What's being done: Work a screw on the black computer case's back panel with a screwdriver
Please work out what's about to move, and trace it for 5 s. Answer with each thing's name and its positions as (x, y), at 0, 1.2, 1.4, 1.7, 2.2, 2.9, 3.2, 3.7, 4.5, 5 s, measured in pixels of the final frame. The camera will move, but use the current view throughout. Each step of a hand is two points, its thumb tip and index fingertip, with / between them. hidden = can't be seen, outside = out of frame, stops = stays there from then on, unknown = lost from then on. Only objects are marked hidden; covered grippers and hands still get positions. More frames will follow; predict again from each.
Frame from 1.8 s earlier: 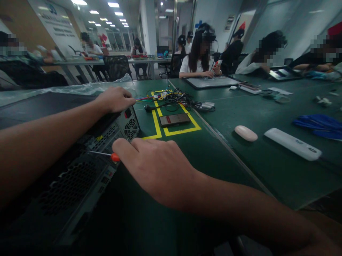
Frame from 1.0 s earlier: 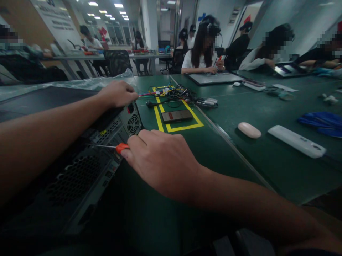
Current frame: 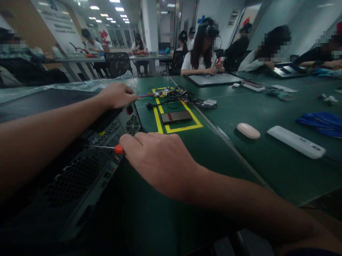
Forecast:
right hand: (126, 146)/(129, 150) (128, 146)/(131, 150) (128, 146)/(131, 152) (125, 148)/(131, 152) (124, 149)/(133, 154) (130, 147)/(130, 149) (131, 148)/(134, 149) (129, 147)/(139, 151) (136, 147)/(138, 147) (131, 149)/(140, 154)

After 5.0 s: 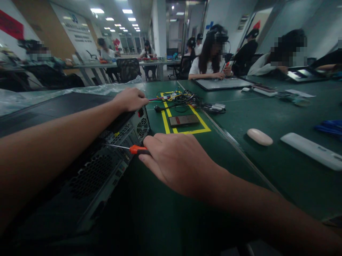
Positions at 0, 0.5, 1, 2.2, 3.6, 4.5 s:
right hand: (144, 151)/(152, 156) (143, 151)/(144, 153) (139, 150)/(143, 153) (143, 148)/(143, 153) (137, 155)/(138, 155) (133, 152)/(142, 159)

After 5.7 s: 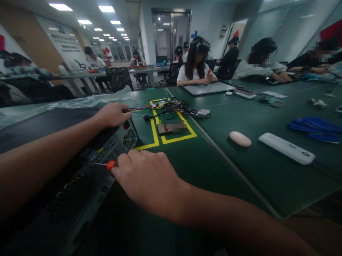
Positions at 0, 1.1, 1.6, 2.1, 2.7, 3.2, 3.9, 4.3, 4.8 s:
right hand: (115, 167)/(122, 169) (121, 161)/(123, 167) (115, 168)/(125, 174) (117, 165)/(119, 165) (121, 165)/(120, 167) (118, 165)/(121, 167) (120, 164)/(121, 163) (125, 161)/(124, 163) (125, 162)/(125, 164)

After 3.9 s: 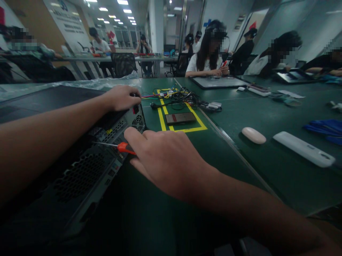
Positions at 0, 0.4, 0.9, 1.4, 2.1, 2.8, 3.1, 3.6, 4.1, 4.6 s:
right hand: (135, 145)/(135, 145) (140, 143)/(138, 145) (140, 144)/(139, 146) (140, 146)/(139, 146) (139, 145)/(142, 151) (134, 151)/(142, 155) (141, 148)/(137, 148) (137, 148)/(138, 151) (136, 149)/(138, 151) (134, 149)/(140, 154)

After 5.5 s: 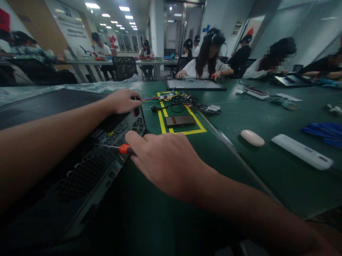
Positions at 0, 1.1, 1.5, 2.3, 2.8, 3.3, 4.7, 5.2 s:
right hand: (137, 147)/(135, 148) (132, 151)/(133, 148) (139, 147)/(135, 149) (140, 147)/(138, 151) (139, 149)/(138, 150) (132, 154)/(140, 160) (135, 148)/(131, 149) (129, 143)/(132, 148)

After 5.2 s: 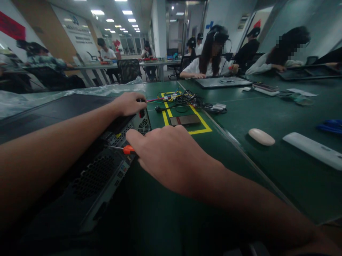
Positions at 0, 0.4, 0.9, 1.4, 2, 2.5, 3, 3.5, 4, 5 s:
right hand: (136, 145)/(139, 149) (133, 148)/(142, 156) (137, 145)/(130, 150) (140, 144)/(141, 152) (137, 149)/(144, 161) (142, 147)/(136, 152) (137, 148)/(145, 156) (134, 151)/(135, 157) (142, 147)/(136, 151) (136, 144)/(139, 153)

